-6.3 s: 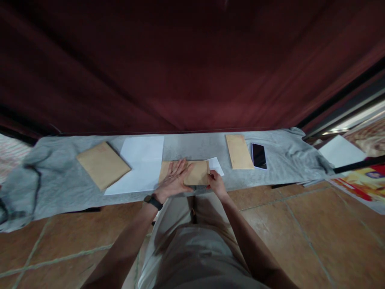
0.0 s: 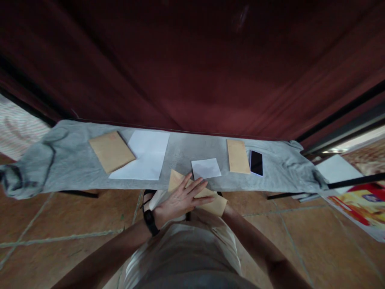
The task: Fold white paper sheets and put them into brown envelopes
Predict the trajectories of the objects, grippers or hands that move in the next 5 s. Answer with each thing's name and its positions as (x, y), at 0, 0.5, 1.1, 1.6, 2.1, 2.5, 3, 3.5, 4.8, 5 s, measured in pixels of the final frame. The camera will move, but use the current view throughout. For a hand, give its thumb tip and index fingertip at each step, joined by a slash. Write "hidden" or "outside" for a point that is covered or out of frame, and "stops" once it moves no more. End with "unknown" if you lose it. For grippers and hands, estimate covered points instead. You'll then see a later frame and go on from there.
folded white paper: (206, 168) (206, 168) (206, 168) (206, 168) (206, 168) (206, 167) (214, 168) (214, 175) (205, 180) (204, 180)
brown envelope: (198, 193) (185, 187) (186, 183) (180, 178) (171, 180) (170, 183) (169, 182) (169, 182) (181, 181) (181, 181)
left hand: (194, 202)/(213, 197) (187, 198)/(199, 187) (187, 192)/(197, 176) (184, 188)/(189, 166) (176, 187)/(178, 164) (176, 190)/(178, 167) (176, 190)/(177, 166) (176, 191)/(178, 167) (185, 190)/(190, 170) (186, 191)/(190, 171)

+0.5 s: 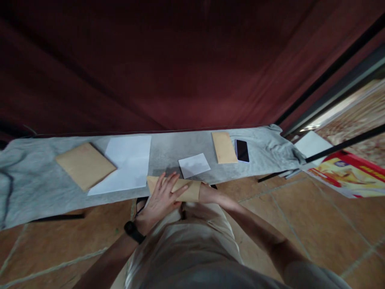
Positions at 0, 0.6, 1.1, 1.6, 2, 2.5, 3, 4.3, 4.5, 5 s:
folded white paper: (194, 165) (194, 165) (194, 165) (194, 165) (193, 165) (200, 164) (200, 172) (192, 178) stops
brown envelope: (174, 189) (173, 185) (167, 181) (158, 185) (158, 187) (157, 187) (157, 187) (169, 183) stops
left hand: (178, 199)/(188, 186) (177, 193)/(184, 176) (174, 189)/(174, 167) (165, 190)/(163, 167) (165, 193)/(164, 170) (166, 193)/(163, 169) (166, 194)/(163, 170) (174, 192)/(176, 171) (176, 192)/(177, 171) (175, 190)/(179, 170)

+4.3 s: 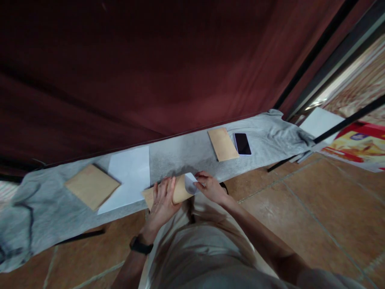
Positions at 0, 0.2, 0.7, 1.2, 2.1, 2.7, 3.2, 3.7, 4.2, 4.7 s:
brown envelope: (170, 191) (171, 191) (171, 189) (172, 187) (173, 185) (174, 182) (180, 160) (180, 160) (180, 162) (179, 163)
left hand: (178, 198)/(175, 178) (180, 198)/(176, 178) (178, 196)/(178, 177) (180, 194)/(180, 175) (179, 192)/(184, 171) (180, 191)/(184, 171) (183, 178)/(183, 179) (188, 176)/(185, 174) (176, 178)/(172, 171) (174, 180)/(171, 173)
right hand: (195, 184)/(193, 186) (194, 185)/(192, 190) (196, 183)/(192, 185) (196, 180)/(193, 182) (196, 181)/(196, 182) (196, 180)/(197, 182) (195, 172)/(195, 172) (192, 172)/(192, 175) (199, 176)/(199, 173) (191, 181)/(185, 177)

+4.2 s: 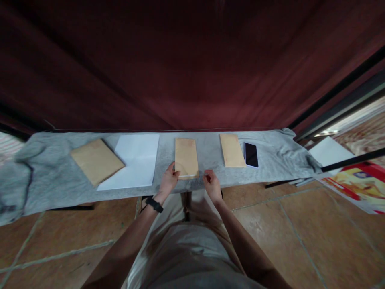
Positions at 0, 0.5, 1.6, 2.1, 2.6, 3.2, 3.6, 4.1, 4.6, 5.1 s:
left hand: (180, 173)/(177, 164) (177, 174)/(176, 166) (196, 151)/(196, 143) (194, 158)/(196, 151) (190, 172)/(194, 163) (180, 178)/(184, 171) (178, 179)/(182, 174) (176, 180)/(182, 174) (187, 180)/(190, 172) (194, 161)/(196, 154)
right hand: (203, 176)/(203, 173) (194, 179)/(189, 174) (193, 181)/(188, 173) stops

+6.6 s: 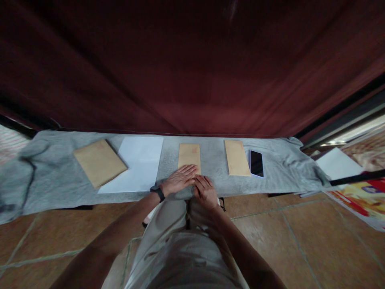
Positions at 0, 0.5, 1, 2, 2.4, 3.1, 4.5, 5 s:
left hand: (194, 182)/(198, 172) (184, 185)/(189, 180) (184, 182)/(188, 179) (185, 196)/(187, 183) (184, 196)/(183, 184) (182, 181)/(179, 174) (190, 180)/(188, 174) (179, 176)/(178, 171)
right hand: (196, 188)/(192, 180) (197, 184)/(193, 180) (198, 181)/(195, 181) (188, 193)/(188, 182) (193, 193)/(192, 182) (194, 192)/(193, 182) (196, 183)/(192, 187) (198, 188)/(194, 181)

